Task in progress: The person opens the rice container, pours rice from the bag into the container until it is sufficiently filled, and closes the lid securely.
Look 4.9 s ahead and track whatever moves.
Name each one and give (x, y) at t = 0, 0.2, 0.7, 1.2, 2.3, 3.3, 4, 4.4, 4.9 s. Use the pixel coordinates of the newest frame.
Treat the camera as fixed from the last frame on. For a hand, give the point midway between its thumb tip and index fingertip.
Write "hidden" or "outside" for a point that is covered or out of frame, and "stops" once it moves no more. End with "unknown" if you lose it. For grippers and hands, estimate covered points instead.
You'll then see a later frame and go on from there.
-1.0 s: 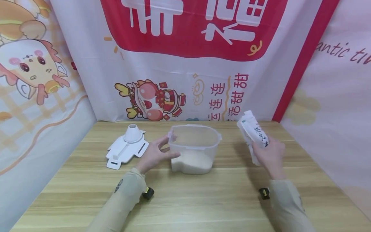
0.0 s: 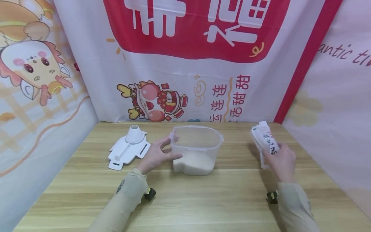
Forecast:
white rice bag: (265, 142) (266, 143) (265, 146) (264, 151) (264, 152) (268, 152) (272, 156) stops
right hand: (266, 148) (267, 148) (266, 150) (265, 151) (266, 151) (253, 136) (225, 146) (216, 146) (210, 144)

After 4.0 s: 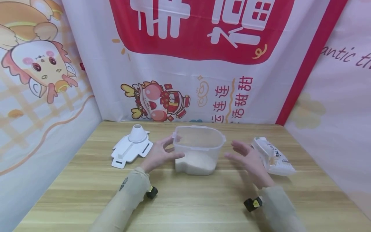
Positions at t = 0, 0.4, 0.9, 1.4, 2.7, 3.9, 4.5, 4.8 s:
left hand: (179, 144) (179, 144) (179, 144) (179, 144) (179, 144) (179, 141) (156, 138) (130, 135)
right hand: (227, 146) (218, 146) (212, 144) (208, 145) (205, 146) stops

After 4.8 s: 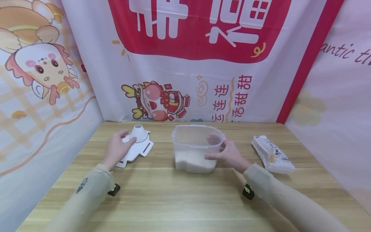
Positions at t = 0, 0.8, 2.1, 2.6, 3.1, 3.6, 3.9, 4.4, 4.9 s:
left hand: (131, 134) (122, 143) (126, 142) (129, 144) (128, 144) (128, 144) (126, 142) (124, 141) (125, 139)

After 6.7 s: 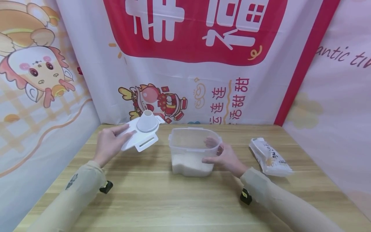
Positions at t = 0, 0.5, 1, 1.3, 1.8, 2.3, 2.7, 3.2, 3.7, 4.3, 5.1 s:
white container lid with spout: (141, 132) (146, 127) (152, 119) (159, 117) (172, 122) (186, 129) (190, 131) (192, 132) (195, 134) (197, 136) (197, 137)
left hand: (129, 129) (133, 124) (139, 115) (144, 114) (157, 118) (171, 123) (177, 125) (180, 126) (184, 126) (187, 129) (188, 130)

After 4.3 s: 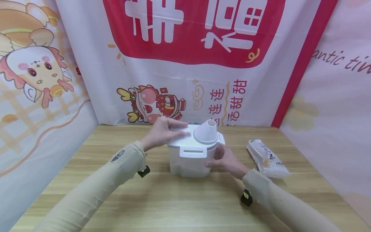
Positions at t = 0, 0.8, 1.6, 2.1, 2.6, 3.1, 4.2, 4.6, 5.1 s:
left hand: (185, 130) (186, 131) (185, 130) (186, 131) (186, 131) (186, 131) (162, 120) (158, 124) (156, 130)
right hand: (203, 153) (203, 154) (203, 153) (203, 153) (203, 153) (203, 154) (211, 130) (204, 133) (204, 134)

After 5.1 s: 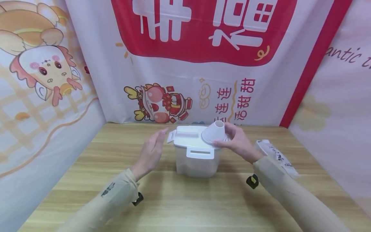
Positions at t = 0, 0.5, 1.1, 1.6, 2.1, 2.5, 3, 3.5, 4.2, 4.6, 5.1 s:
left hand: (163, 130) (166, 133) (169, 134) (169, 134) (170, 134) (170, 135) stops

